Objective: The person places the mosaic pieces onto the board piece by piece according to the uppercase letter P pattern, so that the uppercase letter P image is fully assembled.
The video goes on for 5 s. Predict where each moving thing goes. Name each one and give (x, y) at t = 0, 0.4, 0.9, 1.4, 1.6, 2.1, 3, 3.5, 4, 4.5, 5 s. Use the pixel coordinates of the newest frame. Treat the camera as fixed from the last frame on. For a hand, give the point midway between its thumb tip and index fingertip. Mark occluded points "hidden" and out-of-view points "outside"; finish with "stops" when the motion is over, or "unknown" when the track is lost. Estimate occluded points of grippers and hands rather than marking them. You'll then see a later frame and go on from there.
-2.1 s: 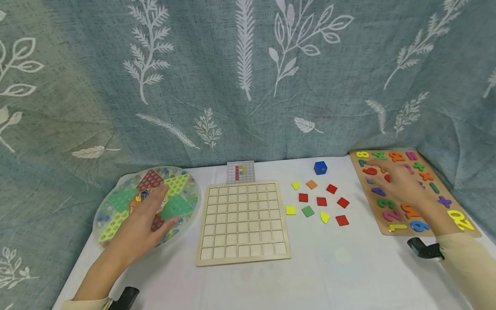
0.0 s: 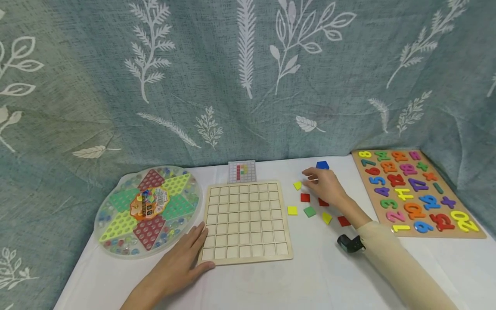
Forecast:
yellow quarter-circle tile: (298, 185) (296, 184) (296, 183) (289, 183) (284, 182) (263, 194) (252, 197) stops
right hand: (291, 177) (285, 179) (284, 180) (277, 174) (270, 173) (249, 185) (238, 191) (239, 191) (238, 182) (256, 172) (285, 171)

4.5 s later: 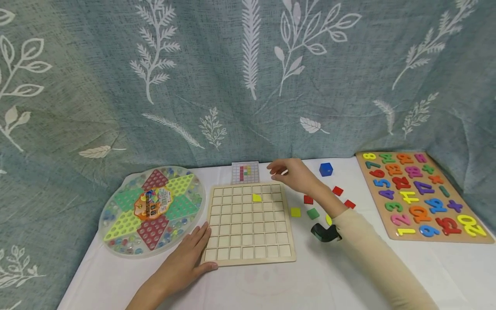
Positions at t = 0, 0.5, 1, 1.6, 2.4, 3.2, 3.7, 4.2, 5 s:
orange square tile: (316, 186) (316, 186) (316, 186) (316, 186) (314, 186) (290, 189) (270, 192) (251, 194) (246, 198)
right hand: (260, 173) (288, 172) (300, 181) (303, 184) (301, 180) (277, 182) (258, 185) (238, 189) (234, 194)

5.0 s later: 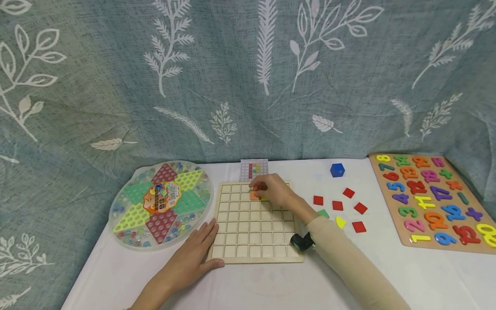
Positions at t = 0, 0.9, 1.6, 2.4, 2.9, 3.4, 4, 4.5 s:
red square tile: (319, 200) (319, 200) (319, 200) (319, 200) (318, 200) (319, 200) (303, 195) (280, 197)
right hand: (242, 190) (244, 188) (272, 184) (302, 195) (302, 197) (303, 194) (287, 189) (264, 190)

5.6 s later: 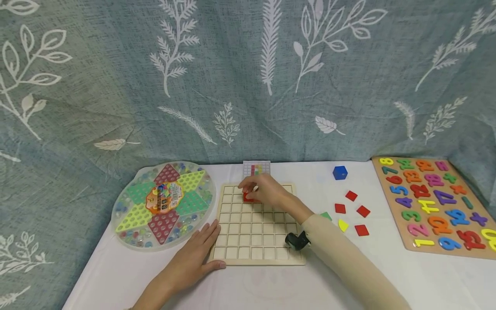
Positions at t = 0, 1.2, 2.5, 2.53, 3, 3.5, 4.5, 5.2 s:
red square tile: (351, 196) (351, 196) (351, 196) (351, 196) (351, 196) (351, 196) (347, 192) (311, 189)
right hand: (233, 191) (233, 192) (278, 188) (280, 187) (310, 186) (332, 188) (332, 186) (298, 183)

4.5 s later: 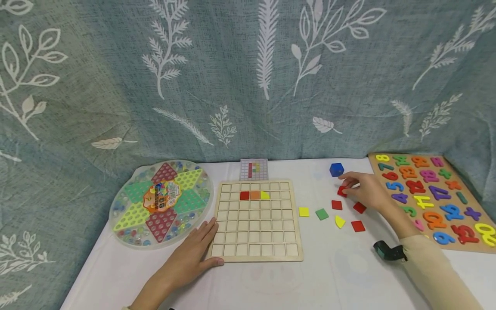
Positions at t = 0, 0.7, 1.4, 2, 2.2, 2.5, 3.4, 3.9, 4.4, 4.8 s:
red square tile: (343, 191) (307, 188) (277, 190) (257, 197) (253, 200) (246, 202) (243, 206) stops
right hand: (328, 184) (294, 182) (264, 184) (244, 191) (240, 194) (234, 196) (230, 199) (231, 199) (244, 192) (264, 195)

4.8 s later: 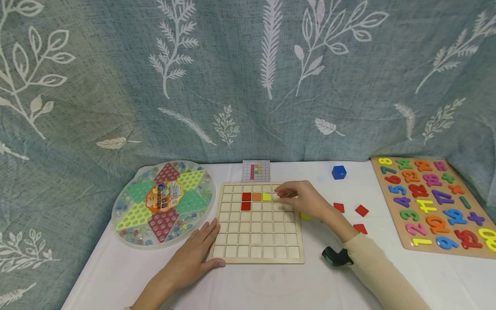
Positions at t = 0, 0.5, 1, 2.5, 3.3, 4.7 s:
red square tile: (339, 208) (339, 208) (339, 208) (335, 207) (326, 204) (275, 209)
right hand: (267, 195) (293, 194) (320, 196) (323, 198) (315, 197) (264, 201)

